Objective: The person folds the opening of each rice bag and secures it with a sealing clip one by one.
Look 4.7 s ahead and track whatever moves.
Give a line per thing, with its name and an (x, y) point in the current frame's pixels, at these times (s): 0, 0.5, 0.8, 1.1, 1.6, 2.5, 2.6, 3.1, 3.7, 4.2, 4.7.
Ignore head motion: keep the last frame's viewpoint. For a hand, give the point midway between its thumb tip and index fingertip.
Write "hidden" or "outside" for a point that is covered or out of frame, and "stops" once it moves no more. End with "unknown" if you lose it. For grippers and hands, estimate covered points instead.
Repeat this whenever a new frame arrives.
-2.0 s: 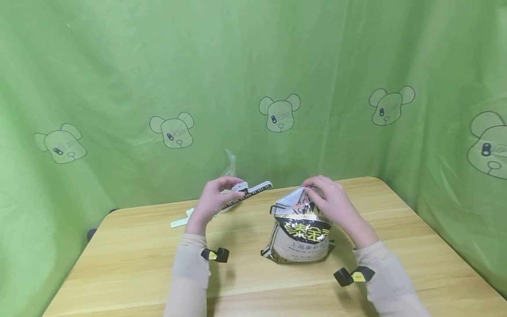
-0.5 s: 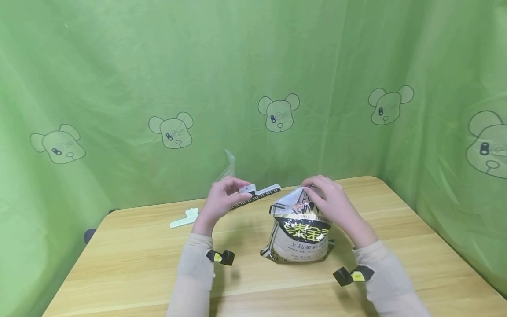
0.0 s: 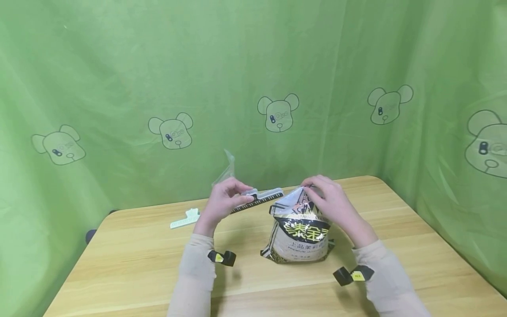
black and white sealing clip: (257, 198) (260, 201) (264, 201) (268, 201) (272, 202) (275, 201) (275, 201) (273, 202) (273, 202) (275, 200) (281, 199)
left hand: (264, 194) (269, 198) (273, 197) (276, 197) (281, 197) (283, 197) (283, 196) (279, 198) (277, 199) (279, 198) (283, 196)

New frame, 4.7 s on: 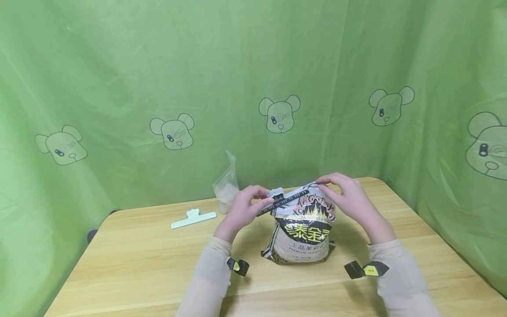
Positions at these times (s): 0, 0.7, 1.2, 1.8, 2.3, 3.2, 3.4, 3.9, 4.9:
black and white sealing clip: (282, 200) (288, 197) (292, 196) (294, 194) stops
left hand: (284, 197) (288, 196) (291, 195) (294, 194) (294, 194) (298, 195) (298, 195) (298, 194) (278, 183)

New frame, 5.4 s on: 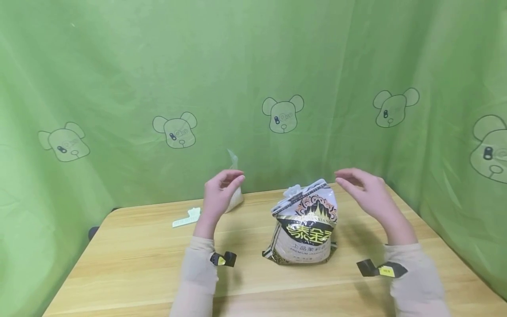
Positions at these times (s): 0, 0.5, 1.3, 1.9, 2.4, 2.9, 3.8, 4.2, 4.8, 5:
left hand: (256, 175) (231, 170) (217, 176) (222, 183) (230, 188) (233, 189) (234, 192) stops
right hand: (348, 175) (349, 166) (323, 177) (299, 193) (280, 208) (264, 224) (248, 222) (244, 204) (253, 186) (254, 185)

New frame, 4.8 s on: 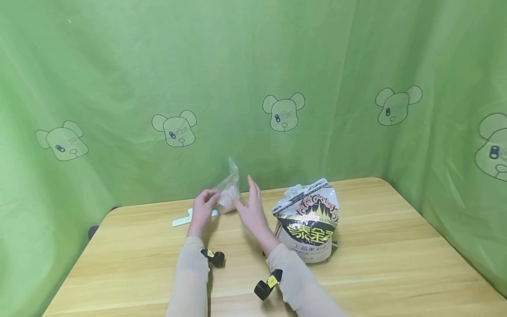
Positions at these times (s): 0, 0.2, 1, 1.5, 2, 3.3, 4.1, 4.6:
small clear rice bag: (228, 193) (227, 193) (228, 191) (228, 192) (229, 191) (231, 195) (229, 207) (230, 217)
left hand: (232, 193) (232, 193) (230, 191) (231, 191) (233, 190) (232, 193) (229, 203) (230, 212)
right hand: (253, 185) (255, 184) (248, 190) (246, 191) (247, 191) (248, 198) (251, 208) (254, 214)

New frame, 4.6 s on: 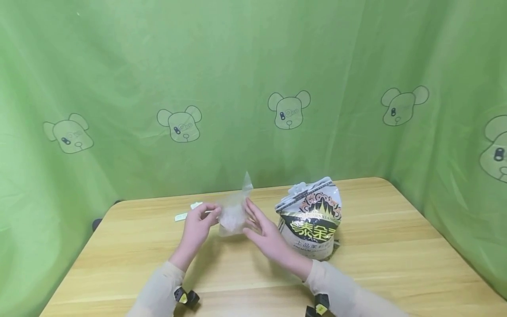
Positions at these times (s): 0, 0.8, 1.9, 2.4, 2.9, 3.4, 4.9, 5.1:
small clear rice bag: (234, 213) (242, 225) (244, 231) stops
left hand: (233, 208) (240, 218) (244, 223) stops
right hand: (257, 211) (266, 216) (270, 226) (271, 222) (268, 209) (266, 205) (264, 208) (264, 209)

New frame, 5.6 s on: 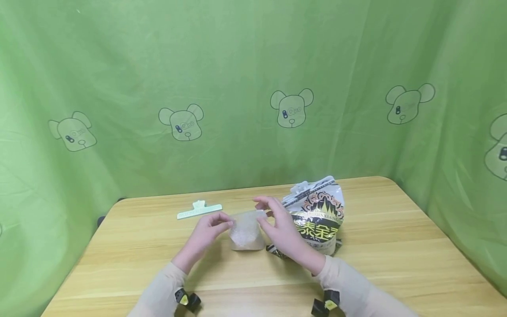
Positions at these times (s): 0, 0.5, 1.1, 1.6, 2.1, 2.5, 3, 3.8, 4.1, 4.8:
left hand: (246, 222) (251, 215) (254, 216) (253, 218) (254, 217) (256, 217) (259, 219) (258, 221) (256, 221) (247, 223)

